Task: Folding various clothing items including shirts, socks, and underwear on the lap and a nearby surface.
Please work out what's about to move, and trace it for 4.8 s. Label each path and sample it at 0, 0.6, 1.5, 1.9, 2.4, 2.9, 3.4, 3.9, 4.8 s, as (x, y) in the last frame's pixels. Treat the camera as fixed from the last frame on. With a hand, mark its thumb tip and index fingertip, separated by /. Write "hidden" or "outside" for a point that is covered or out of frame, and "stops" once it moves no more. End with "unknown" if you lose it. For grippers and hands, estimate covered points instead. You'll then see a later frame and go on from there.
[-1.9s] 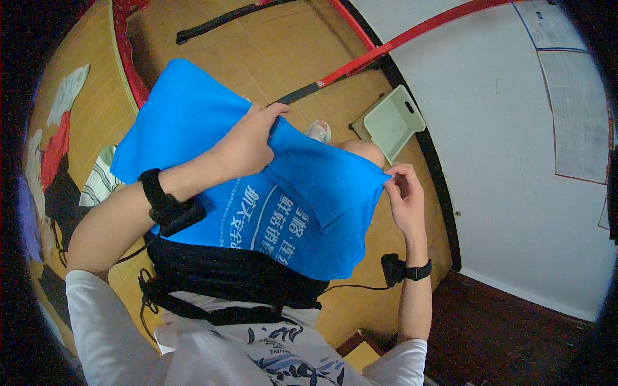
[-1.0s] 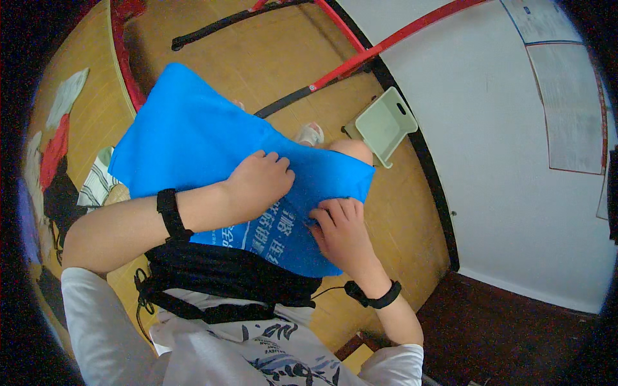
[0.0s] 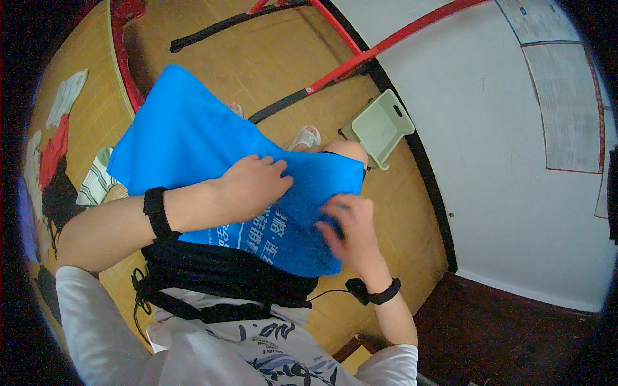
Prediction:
blue printed T-shirt: (220, 162) (238, 175) (230, 175) (234, 171) (248, 178) (255, 174) (262, 170) (270, 168) (276, 181)
left hand: (262, 196)/(273, 187) (332, 227)/(313, 193) (264, 250)/(269, 215) (199, 216)/(212, 173) (199, 215)/(201, 180) (217, 235)/(227, 202) (262, 253)/(273, 227) (248, 257)/(260, 242) (231, 258)/(255, 249)
right hand: (320, 224)/(326, 210) (351, 239)/(345, 224) (349, 181)/(358, 139) (312, 154)/(317, 151) (308, 156)/(317, 152) (331, 157)/(335, 157) (354, 188)/(331, 167) (361, 219)/(350, 208) (341, 241)/(323, 228)

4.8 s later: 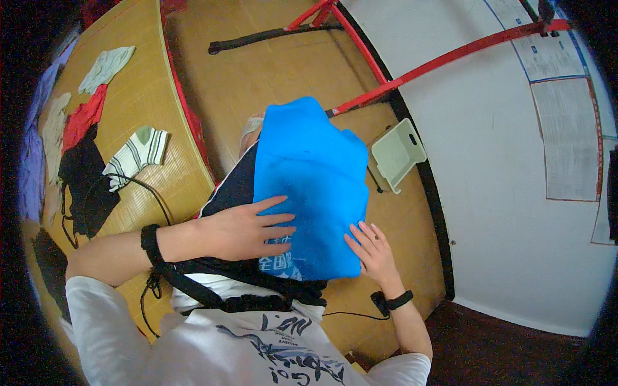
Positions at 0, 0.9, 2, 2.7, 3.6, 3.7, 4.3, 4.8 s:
blue printed T-shirt: (311, 188) (308, 192) (306, 201) (308, 199) (305, 202) (305, 203) (301, 206) (300, 207)
left hand: (262, 252)/(286, 245) (266, 266)/(254, 250) (265, 297)/(259, 299) (258, 268)/(284, 251) (249, 285)/(274, 276) (243, 289)/(268, 282) (243, 255)/(273, 245) (241, 250)/(264, 241)
right hand: (360, 251)/(347, 236) (347, 252)/(351, 249) (348, 265)/(348, 265) (356, 259)/(341, 237) (357, 257)/(345, 236) (354, 262)/(342, 242) (350, 272)/(340, 258) (350, 266)/(345, 249)

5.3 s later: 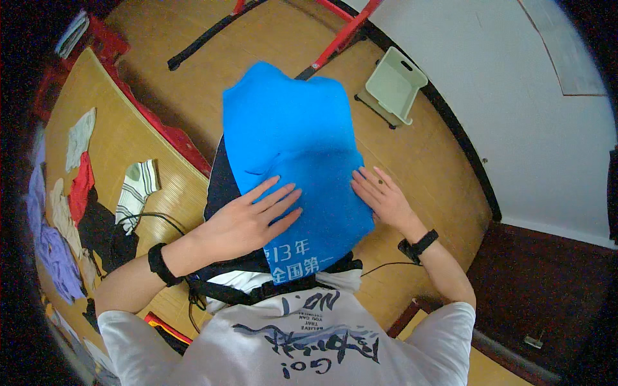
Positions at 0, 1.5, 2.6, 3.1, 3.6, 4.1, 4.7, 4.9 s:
blue printed T-shirt: (296, 169) (290, 128) (292, 121) (293, 122) (293, 121) (294, 116) (288, 117) (293, 118)
left hand: (271, 232)/(293, 211) (239, 137)/(250, 145) (239, 141)/(229, 121) (232, 134)/(227, 126) (230, 103)/(234, 112) (232, 77)/(231, 75) (236, 70)/(239, 67) (235, 68)/(238, 75)
right hand: (368, 201)/(351, 182) (355, 134)/(349, 125) (363, 155)/(370, 136) (374, 145)/(372, 130) (361, 113)/(353, 122) (353, 81)/(359, 74) (334, 74)/(338, 76) (336, 78)/(341, 78)

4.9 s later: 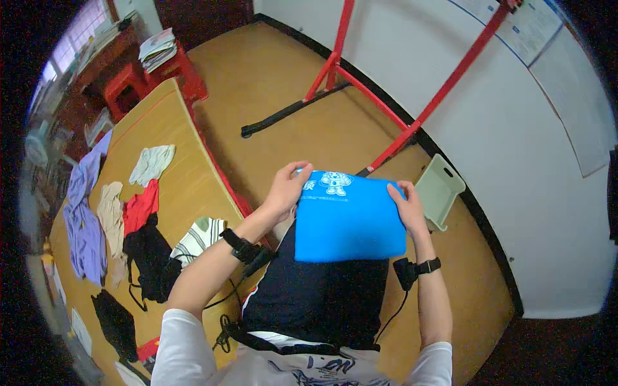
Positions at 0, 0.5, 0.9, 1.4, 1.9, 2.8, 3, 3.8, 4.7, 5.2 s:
blue printed T-shirt: (350, 217) (360, 211) (354, 229) (351, 221) (365, 206) (347, 215) (349, 221) (283, 241) (160, 374) (157, 375)
left hand: (312, 167)/(311, 170) (324, 235)/(306, 206) (311, 263)/(295, 233) (304, 240)/(287, 228) (152, 331)/(145, 330) (135, 357)/(132, 358) (197, 284)/(196, 269) (213, 299)/(208, 258) (163, 381)/(166, 382) (157, 378)/(153, 379)
right hand: (388, 187)/(392, 185) (404, 224)/(405, 213) (404, 252)/(407, 221) (391, 207)/(389, 206) (386, 201)/(387, 198) (378, 199)/(378, 193) (382, 205)/(380, 197) (322, 226)/(317, 198) (194, 372)/(194, 357) (194, 373)/(200, 370)

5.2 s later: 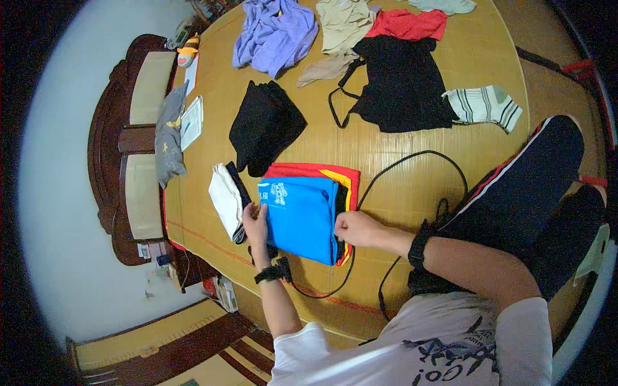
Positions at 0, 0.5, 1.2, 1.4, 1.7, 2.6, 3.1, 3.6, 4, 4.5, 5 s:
blue printed T-shirt: (298, 218) (318, 218) (342, 215) stops
small black sock bundle: (271, 252) (271, 252) (271, 252) (255, 254) (251, 252) (305, 197) stops
black camisole: (401, 87) (401, 87) (401, 87) (401, 87) (401, 87) (413, 75) (387, 56) (544, 150) (567, 187) (565, 196) (568, 174)
left hand: (262, 206)/(253, 204) (300, 197)/(305, 187) (282, 201)/(260, 193) (262, 241)/(241, 249) (259, 254)/(244, 251) (401, 126)/(401, 94) (321, 62)/(324, 41) (413, 131)/(411, 119) (498, 192)/(494, 170) (497, 177)/(496, 159) (511, 186)/(506, 176)
right hand: (330, 231)/(338, 232) (349, 227)/(354, 226) (378, 203)/(382, 210) (395, 185)/(393, 191) (405, 180)/(406, 188) (445, 138)/(442, 146) (475, 132)/(468, 134) (552, 215)/(525, 168) (583, 198)/(586, 183) (569, 191)/(582, 184) (574, 231)/(584, 196)

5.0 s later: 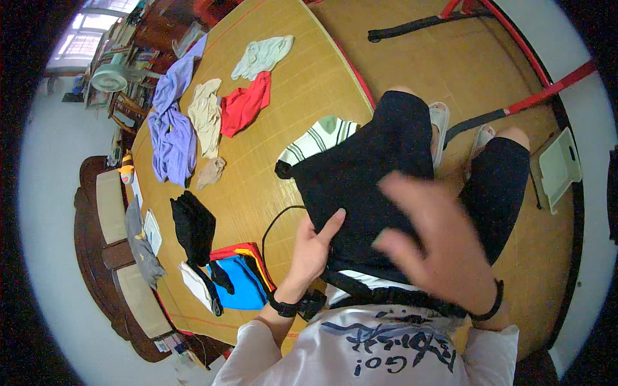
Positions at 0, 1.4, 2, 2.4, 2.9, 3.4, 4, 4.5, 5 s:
black camisole: (352, 193) (248, 180) (257, 186) stops
pale green underwear: (263, 56) (263, 56) (263, 56) (263, 56) (251, 54) (365, 47) (464, 147) (420, 164) (390, 138)
left hand: (340, 214)/(342, 202) (240, 196)/(245, 184) (272, 191)/(283, 193) (279, 76)/(274, 74) (236, 29)/(234, 34) outside (300, 60)/(309, 58) (366, 92)/(355, 94) (377, 197)/(387, 170)
right hand: (397, 241)/(398, 197) (384, 247)/(373, 206) (389, 233)/(384, 206) (386, 237)/(382, 209) (438, 233)/(443, 211) (444, 139)/(463, 94) (543, 172)/(533, 169) (505, 146)/(508, 135) (440, 222)/(447, 193)

